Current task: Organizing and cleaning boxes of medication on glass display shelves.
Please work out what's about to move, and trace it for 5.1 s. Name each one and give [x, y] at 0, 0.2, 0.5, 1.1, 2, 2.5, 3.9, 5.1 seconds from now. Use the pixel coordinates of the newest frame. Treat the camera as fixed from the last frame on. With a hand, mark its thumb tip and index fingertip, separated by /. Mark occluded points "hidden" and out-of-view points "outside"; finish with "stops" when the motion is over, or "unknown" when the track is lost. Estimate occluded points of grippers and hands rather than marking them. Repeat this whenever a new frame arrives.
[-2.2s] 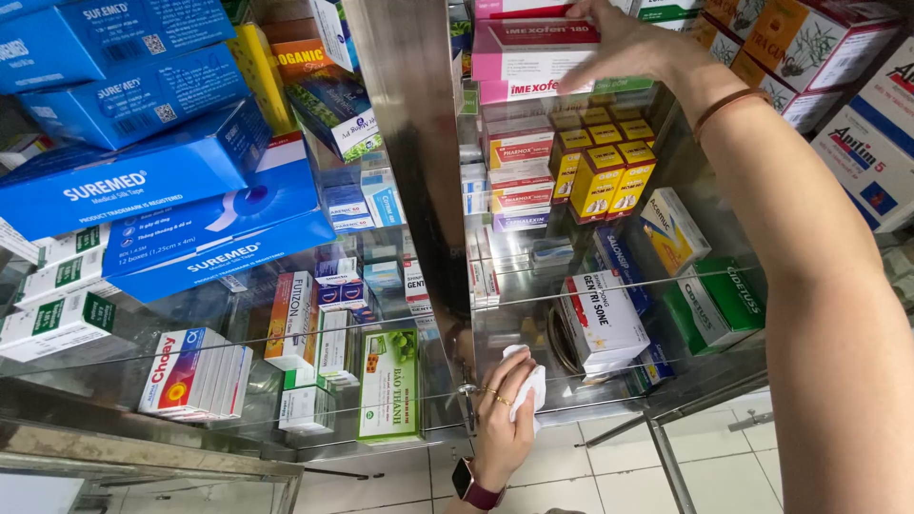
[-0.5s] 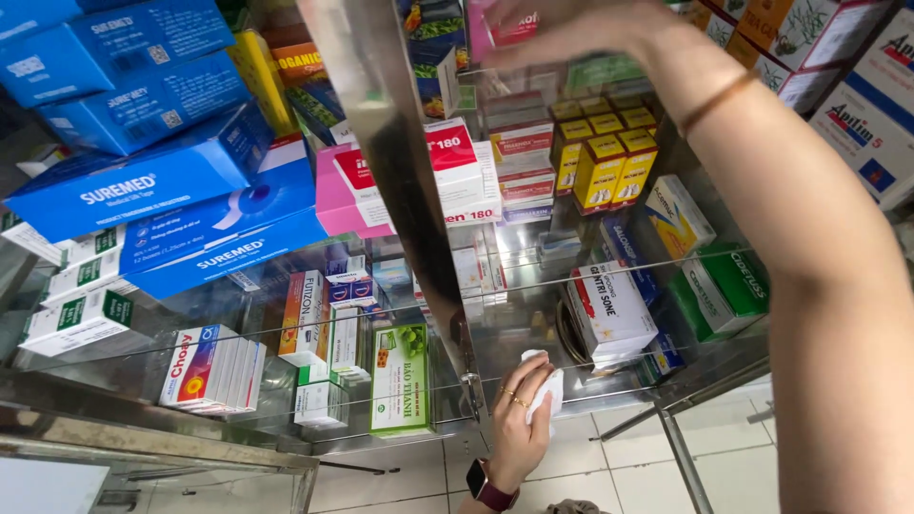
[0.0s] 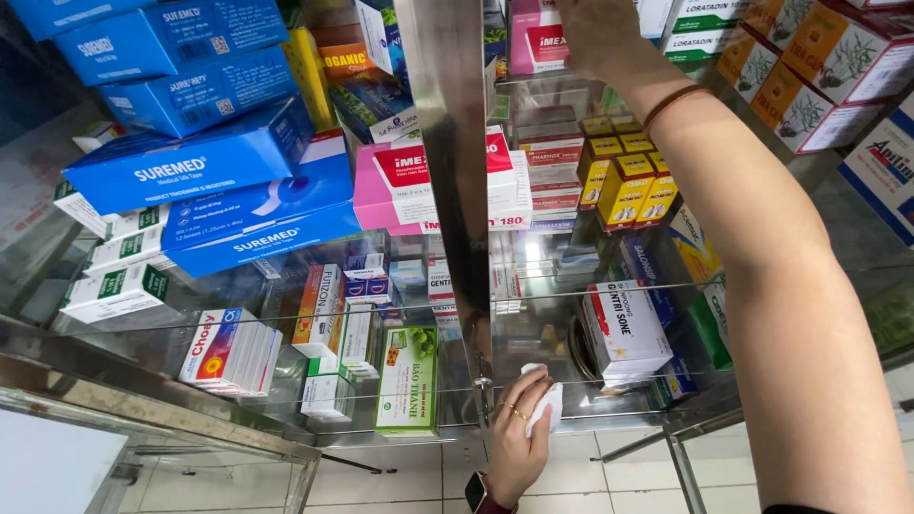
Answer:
white cleaning tissue: [544, 401] [554, 403] [564, 412] [611, 442] [568, 390] [615, 441] [560, 405] [541, 413]
pink and red Imexofen box: [548, 46] [547, 46] [560, 150] [589, 381] [580, 465] [637, 429] [578, 56] [553, 53]
left hand: [545, 407]/[547, 382] [555, 409]/[558, 383] [563, 416]/[569, 388] [607, 461]/[619, 425] [561, 408]/[578, 378] [609, 449]/[621, 415] [543, 399]/[558, 377] [526, 409]/[535, 392]

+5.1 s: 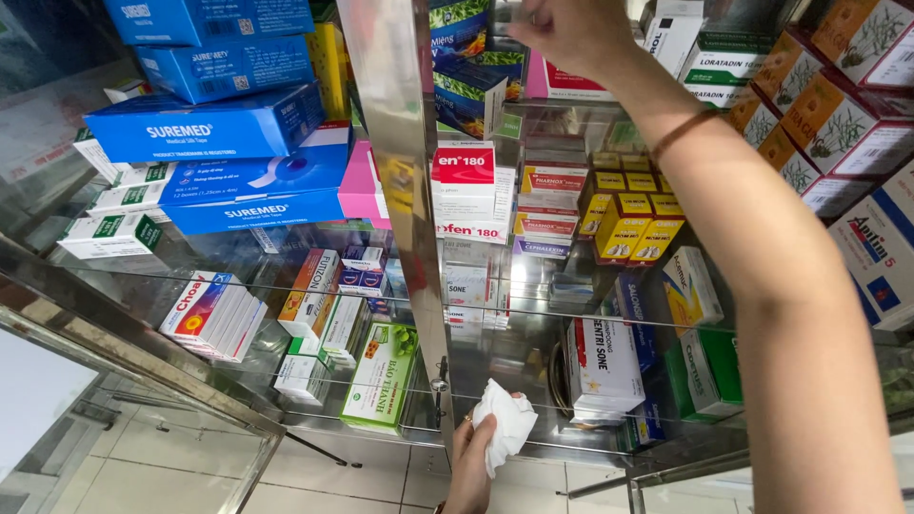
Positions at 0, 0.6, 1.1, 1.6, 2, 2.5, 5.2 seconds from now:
white cleaning tissue: [504, 423] [519, 435] [495, 401] [571, 347] [595, 377] [560, 399] [499, 386]
pink and red Imexofen box: [431, 173] [634, 180] [584, 408] [584, 375] [577, 369] [592, 419] [554, 30]
left hand: [490, 416]/[502, 402] [505, 427]/[520, 412] [491, 401]/[501, 396] [584, 387]/[596, 348] [593, 409]/[616, 382] [570, 407]/[574, 397] [502, 381]/[504, 366]
right hand: [511, 32]/[529, 23] [614, 263]/[629, 113] [611, 430]/[613, 401] [617, 413]/[615, 387] [613, 404]/[613, 377] [606, 451]/[600, 414] [513, 87]/[533, 43]

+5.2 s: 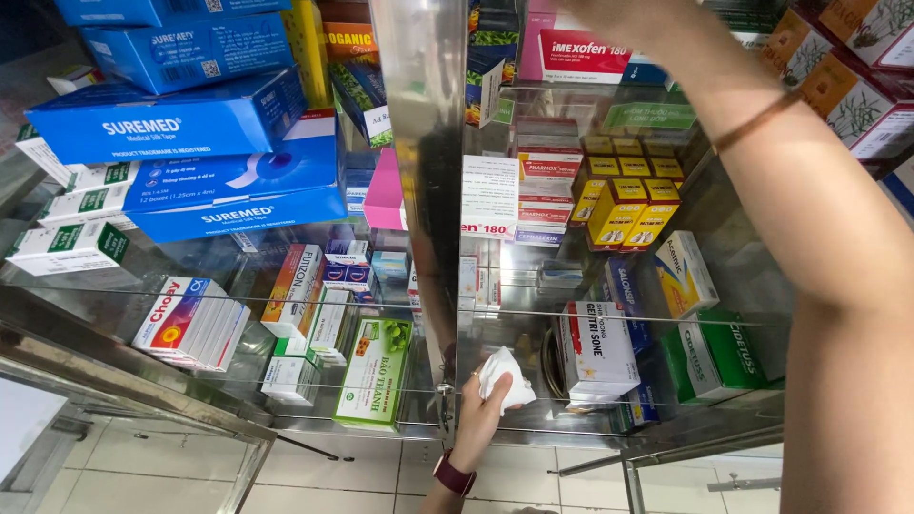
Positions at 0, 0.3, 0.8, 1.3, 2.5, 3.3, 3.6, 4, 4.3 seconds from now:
white cleaning tissue: [504, 378] [510, 378] [521, 384] [602, 456] [482, 487] [508, 495] [492, 477] [496, 452] [510, 445]
pink and red Imexofen box: [450, 194] [437, 191] [799, 283] [605, 395] [545, 474] [711, 194] [606, 70] [574, 3] [566, 4]
left hand: [508, 374]/[508, 358] [514, 377]/[515, 360] [505, 379]/[517, 369] outside/[634, 462] [473, 446]/[539, 447] [499, 468]/[544, 472] [483, 450]/[523, 451] [484, 424]/[518, 427] [498, 418]/[532, 420]
right hand: [518, 71]/[535, 22] [462, 249]/[424, 163] [870, 418]/[864, 225] [659, 448]/[604, 417] [571, 508]/[569, 471] [736, 260]/[796, 238] [628, 68]/[642, 53] [601, 40]/[613, 26] [599, 33]/[605, 9]

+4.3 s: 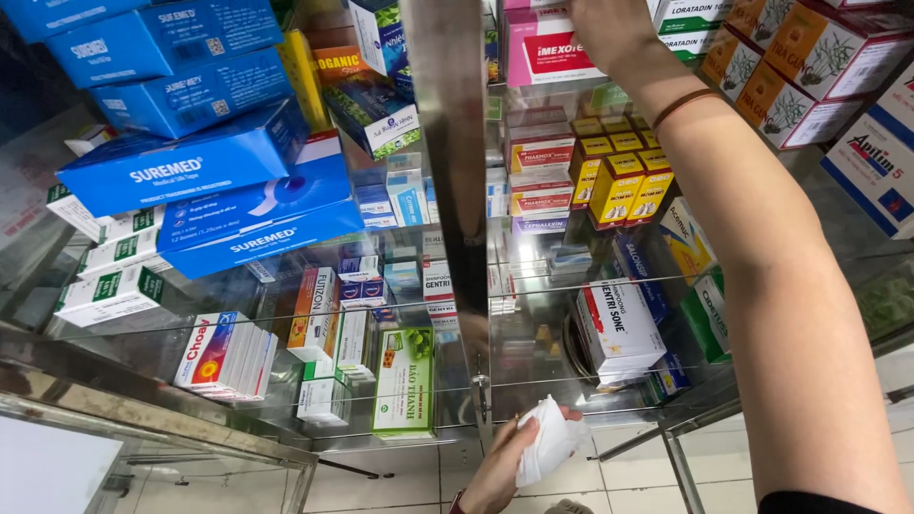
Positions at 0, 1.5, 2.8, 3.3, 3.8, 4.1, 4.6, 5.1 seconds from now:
white cleaning tissue: [548, 440] [564, 439] [557, 443] [544, 438] [563, 453] [536, 444] [602, 411] [593, 414]
blue Nhiet Mieng PV box: hidden hidden [456, 64] [490, 81] [544, 108] [743, 444] [589, 448] [572, 419]
blue Nhiet Mieng PV box: hidden [599, 89] [680, 84] stops
blue Nhiet Mieng PV box: [383, 40] [613, 152] [644, 154] stops
left hand: [533, 415]/[566, 413] [550, 415]/[580, 409] [544, 417]/[574, 416] [528, 415]/[554, 412] [552, 431]/[581, 429] [519, 435]/[544, 408] [607, 463]/[626, 404] [602, 452]/[615, 413]
right hand: [576, 25]/[578, 2] [650, 158]/[609, 38] [498, 80]/[514, 38] [411, 64]/[396, 19] [528, 131]/[538, 48] [740, 448]/[720, 371] [613, 431]/[589, 415] [596, 417]/[572, 411]

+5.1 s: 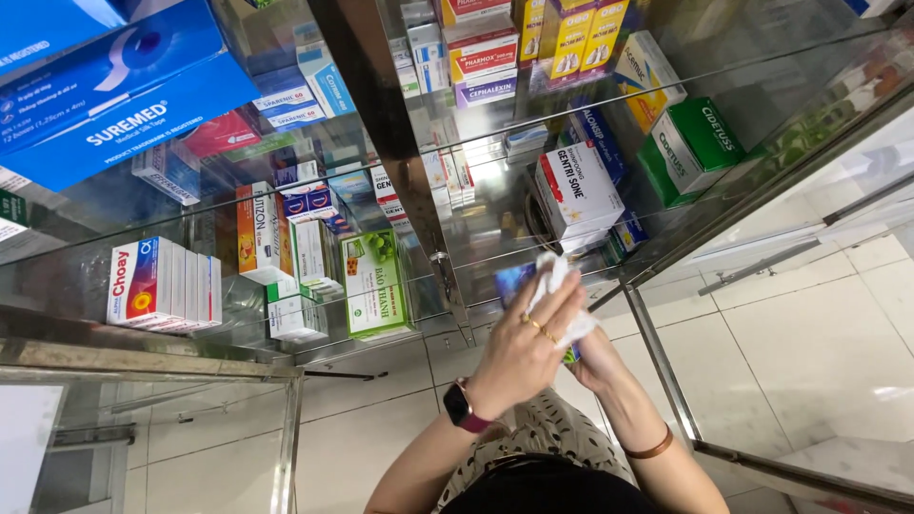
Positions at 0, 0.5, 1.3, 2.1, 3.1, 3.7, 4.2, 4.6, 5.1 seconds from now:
white cleaning tissue: [560, 297] [501, 288] [519, 302] [542, 349] [526, 323] [530, 330] [526, 345] [515, 335] [561, 310]
blue Nhiet Mieng PV box: [540, 307] [548, 330] [554, 327] outside outside outside outside outside hidden
blue Nhiet Mieng PV box: outside outside outside outside outside outside [360, 6] [657, 318] [556, 325]
left hand: [571, 332]/[582, 292] [477, 277]/[505, 260] [514, 290]/[535, 256] [526, 339]/[551, 313] [515, 314]/[534, 301] [518, 319]/[535, 304] [516, 334]/[535, 316] [499, 327]/[519, 317] [573, 337]/[563, 285]
right hand: [563, 301]/[539, 300] [558, 344]/[556, 286] [589, 303]/[560, 295] outside outside outside [436, 51]/outside [727, 388]/[714, 218] [590, 338]/[550, 322]

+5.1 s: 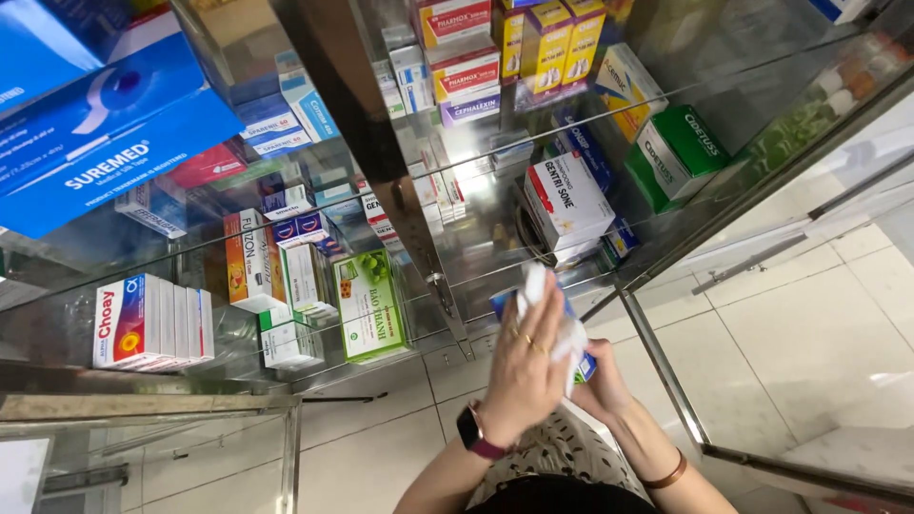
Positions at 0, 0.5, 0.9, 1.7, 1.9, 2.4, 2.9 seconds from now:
white cleaning tissue: [554, 317] [572, 336] [564, 332] [528, 298] [542, 351] [524, 351] [504, 362]
blue Nhiet Mieng PV box: [550, 331] [535, 306] [548, 299] [569, 344] [582, 324] [575, 308] [544, 347]
left hand: [567, 343]/[553, 292] [577, 356]/[581, 317] [564, 353]/[572, 319] [532, 307]/[539, 273] [536, 339]/[540, 308] [526, 345]/[525, 303] [493, 324]/[533, 318]
right hand: [584, 342]/[544, 328] [587, 325]/[547, 315] [568, 328]/[562, 296] [560, 375]/[604, 291] [590, 336]/[615, 274] [576, 322]/[575, 276] [567, 364]/[528, 305]

